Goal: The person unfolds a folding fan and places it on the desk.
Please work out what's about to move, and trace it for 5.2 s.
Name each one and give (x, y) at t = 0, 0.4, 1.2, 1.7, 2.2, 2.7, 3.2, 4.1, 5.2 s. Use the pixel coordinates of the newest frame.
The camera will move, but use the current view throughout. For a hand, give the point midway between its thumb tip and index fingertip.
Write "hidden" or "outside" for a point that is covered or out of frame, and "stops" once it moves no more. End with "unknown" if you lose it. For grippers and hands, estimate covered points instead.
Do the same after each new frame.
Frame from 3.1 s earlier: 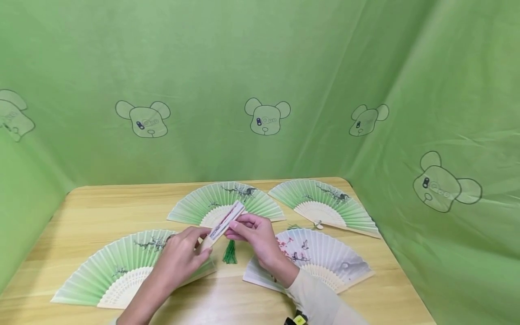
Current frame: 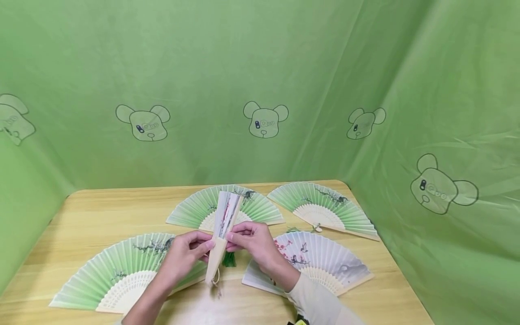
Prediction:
grey-white folding fan with red blossoms: (223, 228) (222, 226) (222, 224) (220, 222) (220, 219) (218, 217) (217, 215) (216, 210) (214, 202)
left hand: (229, 240) (226, 237) (226, 240) (222, 239) (220, 238) (216, 237) (215, 236) (212, 234) (210, 227)
right hand: (240, 234) (243, 230) (246, 228) (251, 226) (253, 225) (253, 224) (255, 223) (258, 222) (263, 218)

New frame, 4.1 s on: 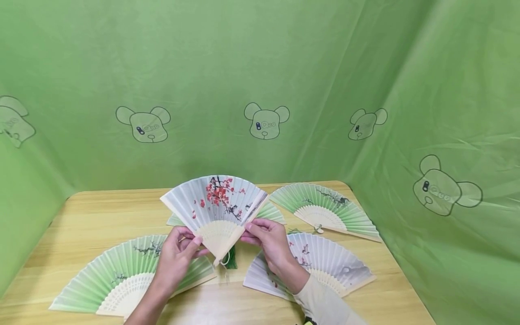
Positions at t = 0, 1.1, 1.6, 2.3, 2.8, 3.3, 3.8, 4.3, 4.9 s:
grey-white folding fan with red blossoms: (217, 212) (215, 203) (214, 201) (216, 199) (216, 199) stops
left hand: (213, 236) (210, 229) (210, 229) (210, 228) (210, 227) (210, 226) (211, 227) (208, 226) (207, 225)
right hand: (259, 224) (264, 220) (266, 219) (268, 218) stops

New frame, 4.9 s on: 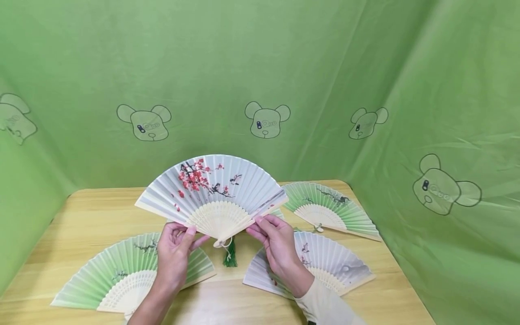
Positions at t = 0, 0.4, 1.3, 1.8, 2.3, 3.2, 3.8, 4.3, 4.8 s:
grey-white folding fan with red blossoms: (214, 194) (215, 194) (214, 193) (211, 193) (209, 190) (208, 192) (202, 191) (186, 192) (168, 198)
left hand: (207, 223) (207, 223) (205, 223) (202, 222) (199, 222) (197, 219) (185, 216) (164, 217) (142, 220)
right hand: (270, 218) (271, 219) (271, 219) (270, 220) (269, 220) (271, 219) (271, 217) (261, 213) (249, 214)

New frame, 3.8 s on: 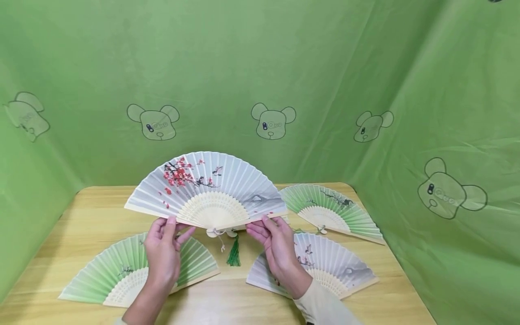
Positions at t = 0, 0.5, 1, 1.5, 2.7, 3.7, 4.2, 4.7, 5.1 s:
grey-white folding fan with red blossoms: (207, 190) (191, 190) (174, 196) (155, 196) (123, 208) (118, 211) stops
left hand: (190, 214) (169, 214) (148, 216) (122, 221) (90, 237) unknown
right hand: (275, 217) (265, 213) (253, 214) (239, 210) (203, 205) (195, 195) (191, 199) stops

